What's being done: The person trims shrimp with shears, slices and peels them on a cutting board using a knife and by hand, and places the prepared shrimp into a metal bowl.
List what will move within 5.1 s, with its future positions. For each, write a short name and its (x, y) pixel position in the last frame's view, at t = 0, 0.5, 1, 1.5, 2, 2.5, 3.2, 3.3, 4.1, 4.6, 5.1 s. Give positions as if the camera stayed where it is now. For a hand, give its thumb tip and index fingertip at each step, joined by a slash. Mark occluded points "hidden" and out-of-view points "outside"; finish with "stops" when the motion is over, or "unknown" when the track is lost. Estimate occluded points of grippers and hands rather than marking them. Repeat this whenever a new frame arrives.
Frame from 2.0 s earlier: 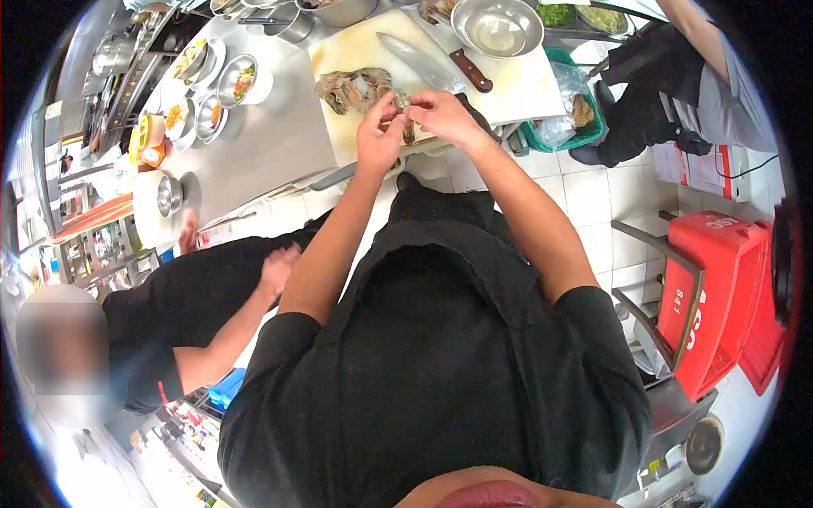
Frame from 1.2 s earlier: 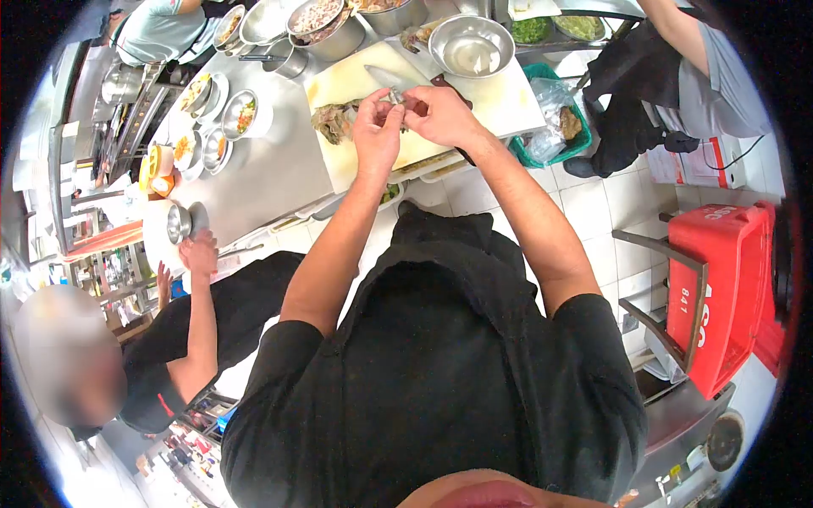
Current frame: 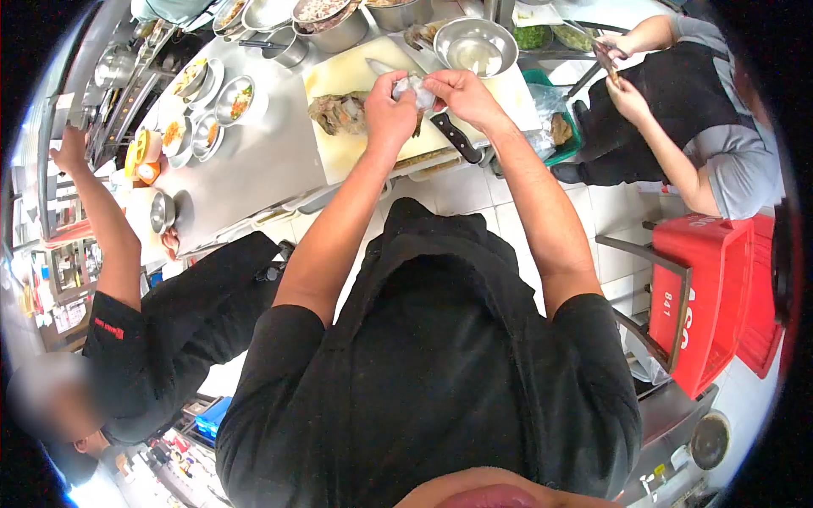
peeled raw shrimp: (415, 93) (392, 73) (412, 64) (457, 54) (485, 51) (484, 42) (461, 35) (463, 34) (469, 37) (476, 44) (480, 43)
left hand: (410, 90)/(404, 76) (390, 74)/(382, 60) (403, 66)/(396, 48) (450, 56)/(446, 34) (477, 50)/(476, 29) (478, 42)/(465, 23) (456, 33)/(442, 20) (459, 33)/(445, 18) (468, 43)/(475, 21) (471, 44)/(480, 21) (474, 46)/(470, 21)
right hand: (425, 85)/(419, 87) (417, 66)/(414, 64) (428, 63)/(428, 68) (475, 62)/(470, 60) (506, 58)/(502, 60) (520, 70)/(516, 73) (560, 131)/(559, 128) (559, 122)/(560, 117) (472, 37)/(467, 32) (476, 35)/(472, 36) (508, 32)/(500, 38)

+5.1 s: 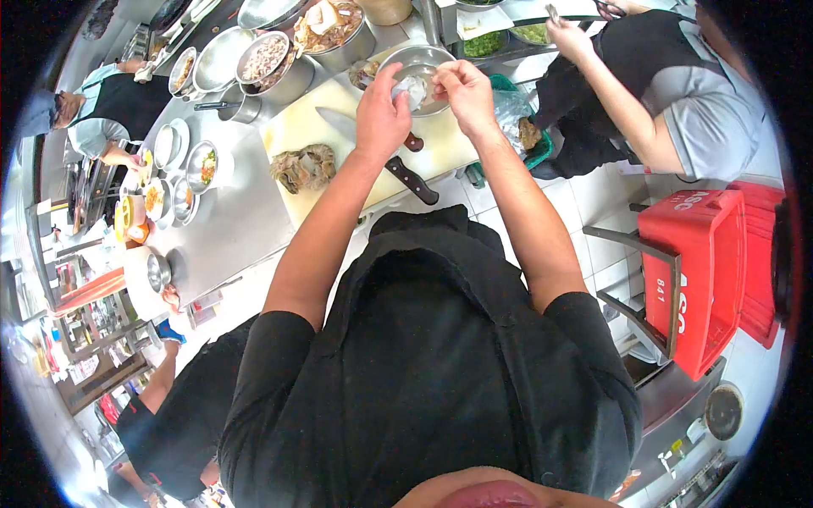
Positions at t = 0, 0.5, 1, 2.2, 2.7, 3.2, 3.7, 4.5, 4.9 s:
peeled raw shrimp: (412, 90) (383, 65) (315, 91) (401, 86) (410, 99) (334, 132) (252, 201) (254, 212) (246, 214)
round metal bowl: (419, 79) (419, 79) (419, 79) (419, 79) (413, 88) (333, 123) (237, 202) (241, 212) (238, 220)
grey raw shrimp: hidden hidden hidden hidden hidden hidden (296, 170) (242, 170) (252, 221)
grey raw shrimp: hidden hidden hidden hidden hidden hidden hidden (243, 187) (258, 178)
grey raw shrimp: hidden hidden hidden hidden (318, 160) hidden hidden (295, 178) (292, 168)
left hand: (405, 95)/(397, 68) (381, 67)/(372, 49) (306, 84)/(293, 73) (390, 96)/(381, 97) (389, 109)/(389, 109) (325, 149)/(326, 146) (245, 228)/(244, 221) (248, 236)/(246, 234) (247, 244)/(246, 241)
right hand: (442, 68)/(435, 75) (468, 78)/(481, 71) (407, 94)/(410, 88) (408, 91)/(419, 77) (407, 92)/(407, 82) (321, 93)/(328, 79) (303, 184)/(306, 157) (243, 180)/(243, 163) (242, 198)/(241, 187)

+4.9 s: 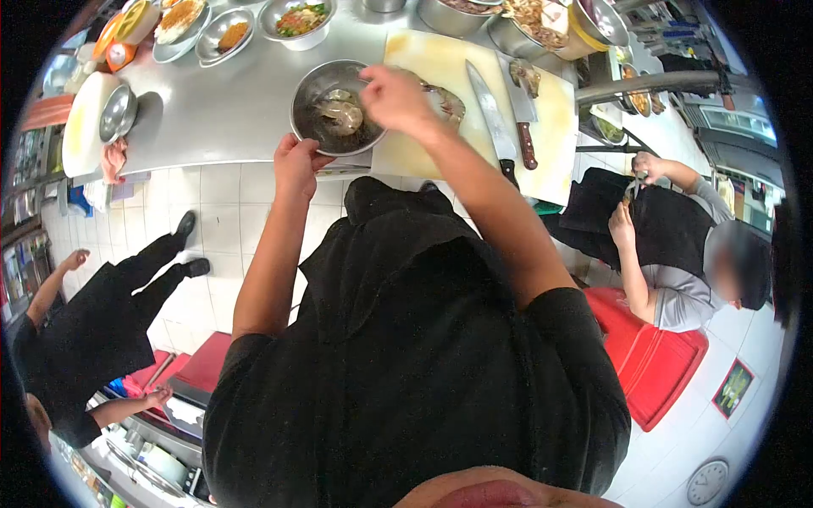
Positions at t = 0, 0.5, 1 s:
peeled raw shrimp: (340, 107) (323, 120) hidden
round metal bowl: (339, 108) (326, 121) (334, 118)
grey raw shrimp: (342, 118) (326, 130) hidden
grey raw shrimp: (398, 81) (394, 80) (327, 101)
left hand: (314, 141)/(313, 137) (303, 155)/(297, 156) (314, 151)/(307, 152)
right hand: (371, 88)/(371, 74) (387, 87)/(400, 68) (337, 112)/(336, 92)

